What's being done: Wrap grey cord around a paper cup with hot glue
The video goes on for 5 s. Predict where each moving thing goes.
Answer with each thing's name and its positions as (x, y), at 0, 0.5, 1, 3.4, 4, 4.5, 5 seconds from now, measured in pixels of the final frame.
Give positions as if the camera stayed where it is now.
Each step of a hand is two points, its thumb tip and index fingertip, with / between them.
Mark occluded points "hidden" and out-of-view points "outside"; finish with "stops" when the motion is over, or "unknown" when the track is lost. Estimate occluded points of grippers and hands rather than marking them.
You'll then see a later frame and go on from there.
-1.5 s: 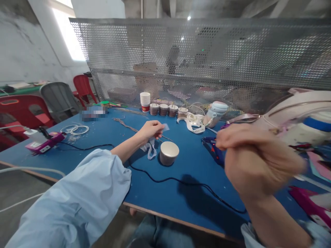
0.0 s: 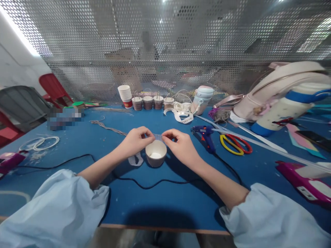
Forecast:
sheer pale blue ribbon: (137, 158) (139, 160) (131, 156) (126, 151) (124, 148) (126, 147) (145, 151)
left hand: (154, 138)/(153, 140) (154, 140)/(153, 143) (152, 146)/(157, 141) (155, 150)/(159, 146) (150, 151)/(154, 149) (153, 153)/(157, 150) (153, 153)/(156, 145)
right hand: (164, 137)/(161, 139) (162, 140)/(159, 140) (162, 142)/(159, 143) (162, 152)/(163, 153) (160, 147)/(157, 149) (159, 150)/(156, 152) (162, 149)/(159, 152)

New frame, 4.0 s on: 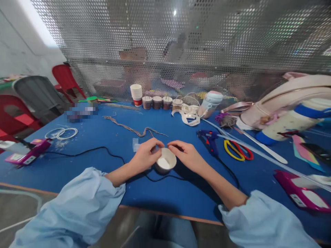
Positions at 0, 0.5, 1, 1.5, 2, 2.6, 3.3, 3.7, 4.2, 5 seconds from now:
sheer pale blue ribbon: (137, 145) (139, 145) (155, 150) (155, 150) (155, 150) (154, 150) (143, 161) (143, 165) (139, 145) (138, 145)
blue hot glue gun: (209, 141) (209, 141) (209, 141) (209, 141) (209, 141) (210, 140) (209, 146) (188, 169) (180, 173) (178, 174)
left hand: (159, 150)/(163, 149) (162, 152)/(166, 150) (162, 152)/(165, 145) (161, 152)/(164, 147) (161, 152)/(163, 151) (161, 151)/(162, 150) (152, 143)/(157, 143) (160, 151)/(161, 151) (160, 156)/(160, 157) (161, 158)/(160, 158)
right hand: (169, 147)/(165, 149) (168, 150)/(165, 152) (170, 149)/(168, 152) (170, 151)/(168, 152) (172, 154)/(170, 153) (207, 143)/(209, 145) (200, 150)/(199, 150) (184, 175)/(185, 174) (188, 182)/(181, 179) (186, 179)/(181, 180)

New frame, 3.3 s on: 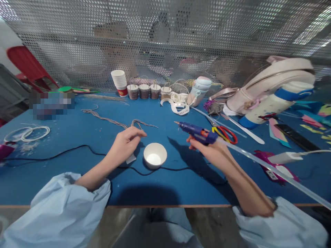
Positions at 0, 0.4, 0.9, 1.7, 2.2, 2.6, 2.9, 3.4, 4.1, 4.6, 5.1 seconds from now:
sheer pale blue ribbon: (131, 156) (131, 160) (125, 140) (124, 140) (125, 140) (125, 140) (125, 140) (124, 140) (125, 140) (132, 157) (136, 144)
blue hot glue gun: (199, 134) (179, 161) (170, 166) (168, 167) (170, 166) (167, 169) (169, 167) (167, 169) (191, 162) (178, 134) (179, 131)
left hand: (140, 136)/(146, 136) (149, 144)/(150, 144) (150, 149)/(149, 150) (150, 151)/(149, 151) (150, 152)/(149, 152) (151, 151)/(149, 151) (150, 152)/(149, 152) (151, 152)/(149, 152) (152, 152)/(150, 152) (144, 141)/(146, 141) (146, 141)/(146, 135)
right hand: (190, 139)/(189, 139) (175, 167)/(176, 165) (179, 172)/(172, 170) (177, 170)/(172, 172) (182, 170)/(175, 171) (179, 172)/(173, 174) (182, 170)/(176, 173) (181, 174)/(174, 175) (184, 163)/(187, 166) (175, 135)/(174, 134) (194, 152)/(194, 147)

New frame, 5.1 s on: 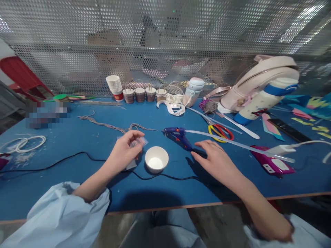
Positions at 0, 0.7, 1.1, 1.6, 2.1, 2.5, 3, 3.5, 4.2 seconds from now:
sheer pale blue ribbon: (134, 147) (142, 144) (142, 144) (142, 145) (142, 145) (143, 145) (143, 145) (145, 147) (145, 148)
left hand: (144, 143)/(144, 137) (148, 145)/(151, 136) (148, 146)/(152, 137) (149, 146)/(152, 137) (149, 146)/(152, 139) (150, 147)/(152, 142) (149, 147)/(152, 141) (152, 149)/(153, 141) (151, 150)/(153, 141)
right hand: (192, 151)/(192, 146) (153, 144)/(153, 147) (156, 144)/(156, 146) (158, 144)/(156, 146) (156, 145)/(155, 147) (157, 145)/(155, 147) (157, 146)/(155, 147) (157, 147)/(156, 148) (156, 150)/(154, 148)

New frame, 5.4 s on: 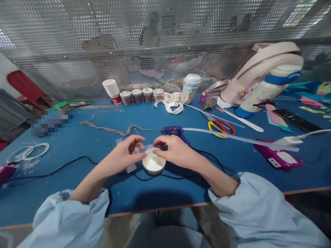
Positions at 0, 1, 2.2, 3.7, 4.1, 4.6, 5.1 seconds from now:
sheer pale blue ribbon: (139, 150) (133, 155) (140, 149) (140, 152) (139, 153) stops
blue hot glue gun: (174, 132) (174, 132) (174, 132) (182, 173) (165, 174) (161, 171) (161, 173)
left hand: (146, 153)/(146, 141) (136, 170)/(135, 147) (149, 139)/(156, 140) (160, 139)/(157, 142) stops
right hand: (154, 151)/(152, 147) (162, 149)/(160, 145) (174, 136)/(173, 137) (181, 176)/(179, 175) (174, 173)/(170, 173) (171, 171)/(168, 170) (174, 172)/(170, 171)

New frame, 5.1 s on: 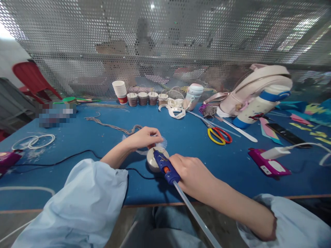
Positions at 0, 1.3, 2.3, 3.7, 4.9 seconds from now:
blue hot glue gun: (167, 168) (166, 170) (166, 170) (166, 172) (186, 138)
left hand: (165, 140)/(161, 142) (164, 140)/(160, 143) (165, 140)/(160, 143) (165, 141)/(161, 144) (148, 139)/(149, 137)
right hand: (177, 171)/(172, 169) (172, 171)/(174, 171) (173, 171)/(175, 173) (175, 173)/(175, 174) (182, 142)/(184, 141)

